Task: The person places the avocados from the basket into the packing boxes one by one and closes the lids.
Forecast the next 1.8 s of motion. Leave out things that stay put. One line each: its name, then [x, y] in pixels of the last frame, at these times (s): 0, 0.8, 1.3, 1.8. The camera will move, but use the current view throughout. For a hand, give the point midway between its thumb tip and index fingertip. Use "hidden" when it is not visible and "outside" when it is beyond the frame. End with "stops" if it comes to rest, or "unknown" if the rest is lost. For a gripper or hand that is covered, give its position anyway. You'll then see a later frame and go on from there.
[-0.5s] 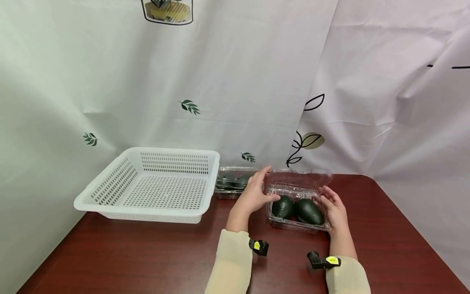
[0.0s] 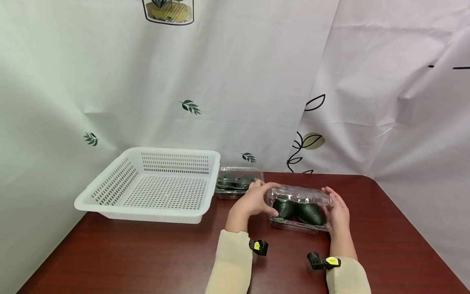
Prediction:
clear plastic clamshell box with avocados: [299, 207] [299, 197] [297, 191] [296, 191]

